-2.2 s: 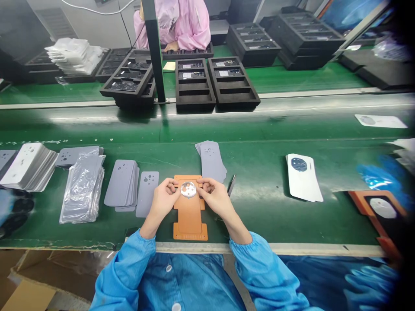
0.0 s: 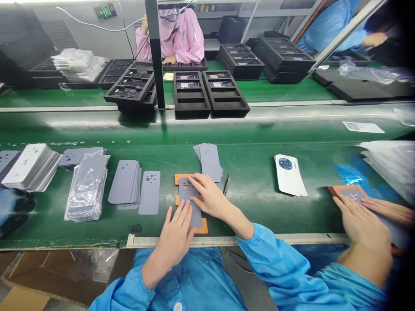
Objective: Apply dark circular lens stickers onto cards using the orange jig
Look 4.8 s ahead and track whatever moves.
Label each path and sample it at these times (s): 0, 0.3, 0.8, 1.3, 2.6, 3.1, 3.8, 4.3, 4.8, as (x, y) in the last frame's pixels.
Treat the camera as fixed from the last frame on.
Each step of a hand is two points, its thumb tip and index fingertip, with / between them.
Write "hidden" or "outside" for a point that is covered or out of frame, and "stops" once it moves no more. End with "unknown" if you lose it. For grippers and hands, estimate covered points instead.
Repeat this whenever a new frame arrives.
phone back card, grey inside and white outside: (190, 203) (190, 202) (191, 202) (194, 201) hidden (206, 132) stops
clear sticker backing strip: hidden hidden hidden hidden hidden (65, 261) (53, 270) (55, 265) (49, 268)
left hand: (191, 225)/(193, 203) (196, 231)/(194, 207) (198, 232)/(193, 207) (192, 227)/(192, 207) (78, 267)/(85, 261) (86, 249)/(89, 247) (82, 268)/(88, 266) (90, 276)/(58, 282) (77, 277)/(84, 267)
right hand: (193, 195)/(186, 178) (185, 207)/(179, 189) (178, 201)/(182, 180) (192, 208)/(193, 192) unknown

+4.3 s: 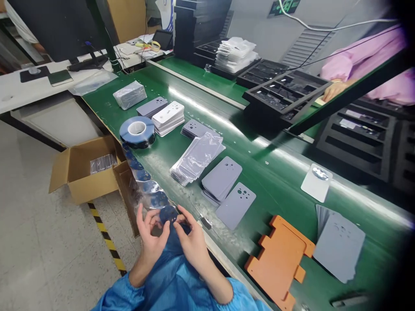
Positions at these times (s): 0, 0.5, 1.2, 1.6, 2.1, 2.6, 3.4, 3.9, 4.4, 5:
phone back card, grey inside and white outside: (339, 246) (339, 246) (339, 246) (339, 246) (339, 246) (339, 246) (339, 246) (339, 243) (351, 247) (289, 256)
dark round lens sticker: (169, 214) (171, 213) (223, 227) (291, 250) (300, 246) (300, 246) (298, 245) (302, 248) (305, 249) hidden
left hand: (167, 222)/(149, 204) (164, 216)/(166, 212) (218, 224)/(212, 210) (279, 249)/(273, 232) (285, 237)/(282, 234) (285, 237)/(282, 234) (284, 237)/(281, 234) (290, 239)/(284, 236) (289, 235)/(285, 236) (317, 269)/(297, 255)
right hand: (176, 222)/(176, 207) (180, 221)/(179, 205) (230, 235)/(227, 227) (304, 251)/(293, 242) (314, 252)/(301, 239) (315, 253)/(304, 240) (315, 256)/(311, 245) (342, 274)/(341, 254) (374, 289)/(355, 263) (339, 293)/(371, 279)

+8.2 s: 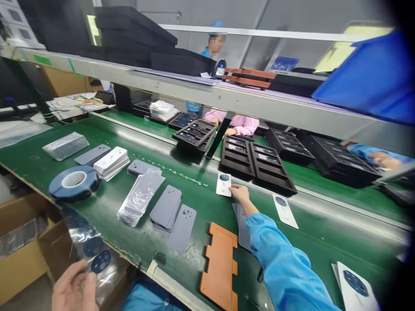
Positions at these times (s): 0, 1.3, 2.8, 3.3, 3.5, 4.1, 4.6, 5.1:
phone back card, grey inside and white outside: (224, 184) (243, 193) stops
dark round lens sticker: (224, 177) (241, 185) stops
dark round lens sticker: (101, 261) (110, 261) (228, 245) (228, 243) stops
left hand: (98, 267)/(83, 261) (116, 272)/(103, 255) (219, 248)/(214, 245) (217, 238)/(212, 235) stops
right hand: (229, 185)/(232, 184) (123, 254)/(119, 255) (234, 248)/(230, 247) (234, 243)/(226, 240) (234, 242)/(226, 239) (233, 241)/(225, 237) (233, 241)/(225, 236) (233, 239)/(229, 238)

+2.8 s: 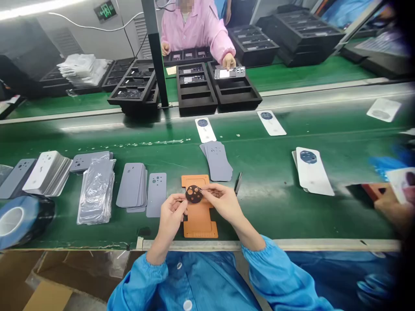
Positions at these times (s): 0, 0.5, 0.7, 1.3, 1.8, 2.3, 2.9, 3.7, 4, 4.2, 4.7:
phone back card, grey inside and white outside: (219, 162) (219, 162) (219, 162) (219, 162) (219, 162) (219, 162) (219, 162) (218, 161) (215, 164) (193, 194) (200, 205)
left hand: (187, 200)/(185, 198) (188, 190)/(183, 189) (189, 190)/(184, 189) (189, 189)/(185, 189) (190, 190)/(185, 189) (189, 191)/(185, 190) (189, 191)/(184, 190) (185, 191)/(182, 191) (191, 190)/(192, 187) (193, 197)/(192, 187) (200, 210)/(202, 199)
right hand: (201, 192)/(200, 191) (203, 186)/(197, 186) (203, 185)/(196, 185) (203, 184)/(196, 184) (203, 184)/(196, 183) (203, 182)/(200, 182) (206, 186)/(204, 186) (221, 180)/(213, 175) (223, 187)/(210, 178) (201, 223)/(193, 208) (204, 201)/(202, 176)

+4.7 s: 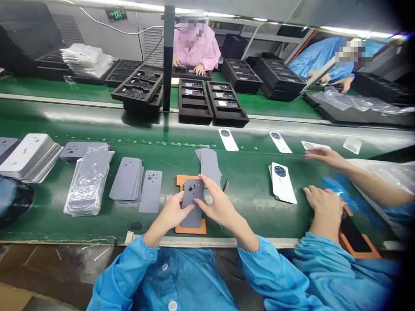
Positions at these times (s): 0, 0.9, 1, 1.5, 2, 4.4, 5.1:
phone back card, grey inside and white outside: (192, 203) (188, 204) (188, 204) (187, 207) (171, 203) (204, 138) (204, 138)
dark round lens sticker: hidden hidden hidden hidden (180, 187) (202, 131) (202, 131)
dark round lens sticker: hidden hidden hidden hidden hidden (46, 280) (55, 275)
clear sticker backing strip: hidden hidden hidden hidden hidden (11, 280) (18, 271)
left hand: (194, 206)/(196, 196) (185, 226)/(192, 207) (186, 226)/(192, 208) (185, 220)/(193, 209) (177, 203)/(172, 192) (30, 283)/(43, 273) (41, 291)/(61, 271)
right hand: (199, 197)/(201, 173) (179, 212)/(181, 192) (177, 208)/(181, 187) (191, 205)/(194, 189) (192, 217)/(188, 201) unknown

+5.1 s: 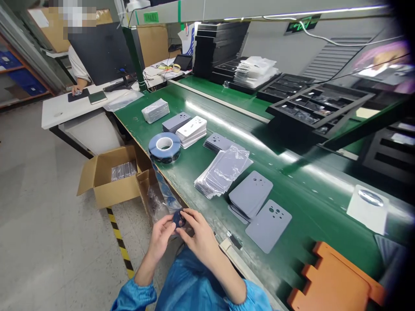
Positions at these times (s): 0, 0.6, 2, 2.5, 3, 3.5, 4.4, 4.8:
dark round lens sticker: (179, 218) (181, 219) (265, 256) outside (380, 310) (366, 293) (367, 291) (365, 289)
clear sticker backing strip: (167, 195) (170, 195) (202, 213) hidden hidden hidden hidden hidden
left hand: (176, 222)/(179, 217) (180, 226)/(181, 217) (232, 237)/(228, 253) outside (391, 310)/(367, 299) (350, 276)/(339, 266) (353, 278)/(339, 268) (352, 279)/(340, 269)
right hand: (181, 229)/(179, 214) (180, 229)/(179, 216) (277, 271)/(276, 267) outside outside/(379, 307) (386, 297)/(367, 281) (386, 295)/(367, 279) (390, 295)/(384, 290)

